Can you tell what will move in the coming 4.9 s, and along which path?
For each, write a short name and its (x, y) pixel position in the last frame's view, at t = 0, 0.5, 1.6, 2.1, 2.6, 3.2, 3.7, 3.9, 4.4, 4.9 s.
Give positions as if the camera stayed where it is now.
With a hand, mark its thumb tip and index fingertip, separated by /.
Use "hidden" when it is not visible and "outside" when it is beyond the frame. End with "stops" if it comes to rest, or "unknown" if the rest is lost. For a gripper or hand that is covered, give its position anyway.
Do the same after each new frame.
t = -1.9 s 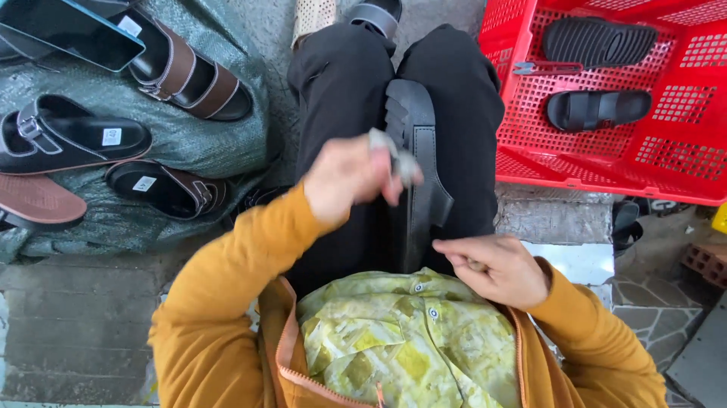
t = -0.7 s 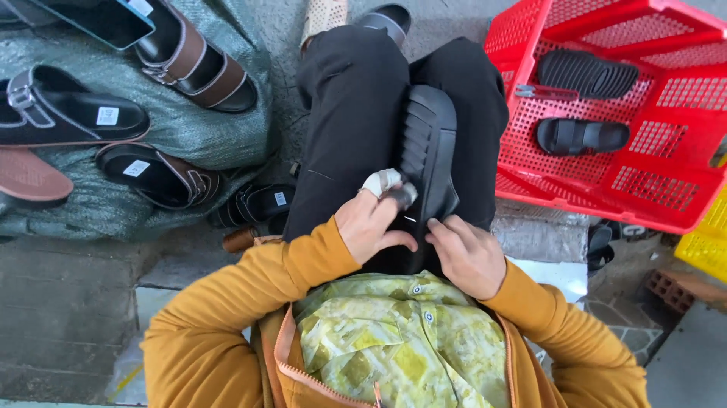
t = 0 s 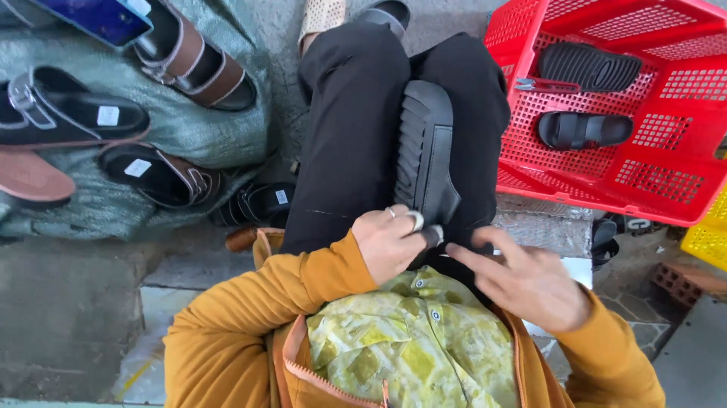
black slide sandal: (425, 170) (419, 178) (398, 209) (398, 209) (398, 209) (398, 209) (398, 209) (404, 206) (420, 179) (426, 168)
wooden-handled stitching awl: (483, 255) hidden hidden hidden hidden hidden (479, 202) (480, 205) stops
left hand: (424, 236)/(429, 232) (422, 265)/(402, 241) (238, 147)/(248, 173) (19, 198)/(35, 235) (262, 131)/(221, 100) (197, 42)/(151, 48) (294, 125)/(263, 75) (418, 308)/(422, 225) (434, 253)/(435, 192) (436, 242)/(440, 179)
right hand: (488, 257)/(462, 244) (665, 195)/(649, 208) unknown

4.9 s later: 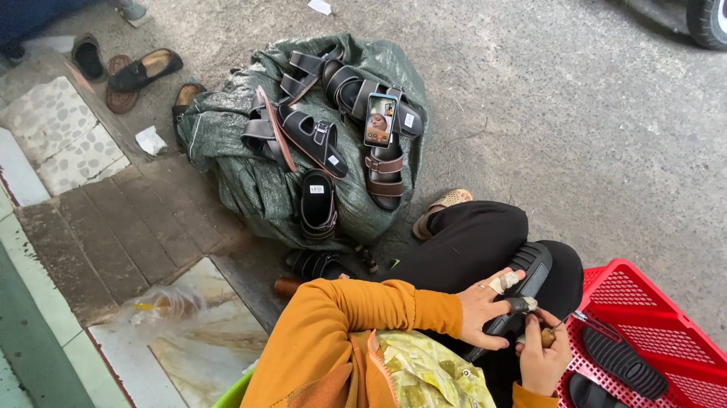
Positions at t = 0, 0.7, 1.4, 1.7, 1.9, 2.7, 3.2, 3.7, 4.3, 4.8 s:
wooden-handled stitching awl: (546, 335) (538, 326) stops
left hand: (503, 345)/(528, 300) (497, 341)/(523, 288) (503, 333)/(518, 292) stops
right hand: (533, 316)/(537, 313) (523, 312)/(529, 304) stops

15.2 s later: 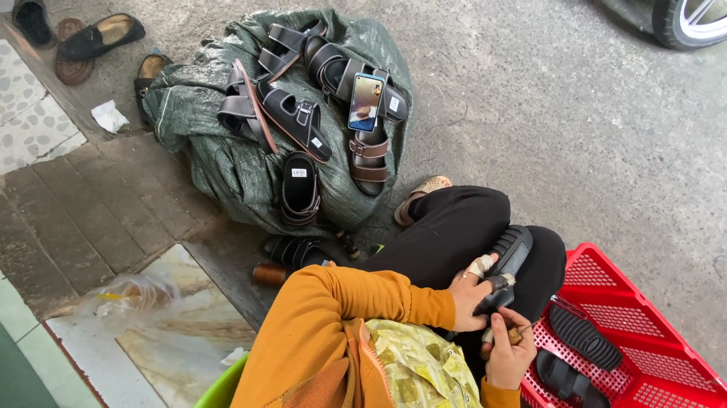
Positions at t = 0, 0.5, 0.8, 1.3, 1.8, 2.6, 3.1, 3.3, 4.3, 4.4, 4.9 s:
wooden-handled stitching awl: (515, 334) (516, 335) (515, 335) (514, 333) (517, 334) (519, 313) (506, 306) (505, 307) (505, 315) (494, 306) (495, 312)
left hand: (488, 318)/(500, 282) (488, 320)/(503, 282) (489, 321)/(506, 284) (486, 318)/(502, 282) (487, 318)/(505, 281) (481, 279)/(490, 242) (484, 304)/(497, 259) (481, 306)/(495, 260) (474, 305)/(491, 265) (477, 304)/(491, 264) (483, 308)/(489, 268)
right hand: (498, 313)/(501, 310) (498, 313)/(503, 311) (498, 314)/(502, 312) (497, 312)/(500, 309) (499, 313)/(503, 311) (509, 325)/(516, 298) (505, 315)/(496, 291) (506, 317)/(496, 292) (501, 320)/(494, 294) (485, 311)/(488, 291) (487, 316)/(494, 302)

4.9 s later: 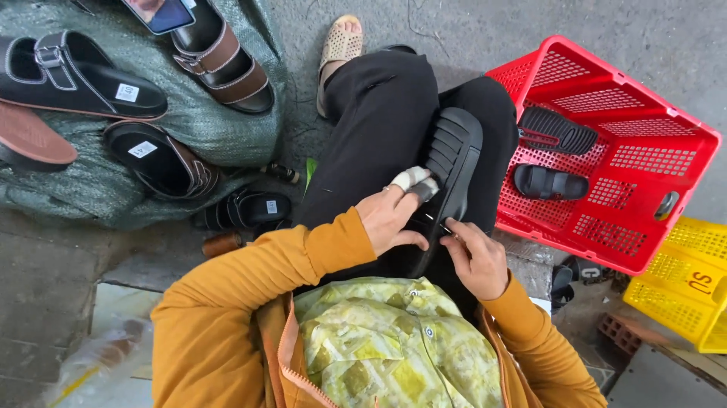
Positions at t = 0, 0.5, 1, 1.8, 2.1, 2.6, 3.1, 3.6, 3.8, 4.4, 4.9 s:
wooden-handled stitching awl: (452, 232) (456, 239) (448, 230) (497, 266) (456, 254) (467, 242) (478, 253) (490, 265) (482, 239) (507, 249) (474, 236)
left hand: (435, 251)/(427, 196) (438, 253)/(418, 208) (437, 248)/(423, 206) (449, 238)/(431, 238) (445, 246)/(426, 257) (448, 240)/(428, 248) (433, 251)/(417, 219) (435, 199)/(450, 209) (451, 114)/(448, 148) (440, 218)/(445, 171) (448, 254)/(449, 176)
right hand: (445, 239)/(447, 221) (450, 240)/(444, 220) (442, 236)/(442, 220) (504, 267)/(478, 244) (469, 264)/(464, 250) (473, 250)/(472, 242) unknown

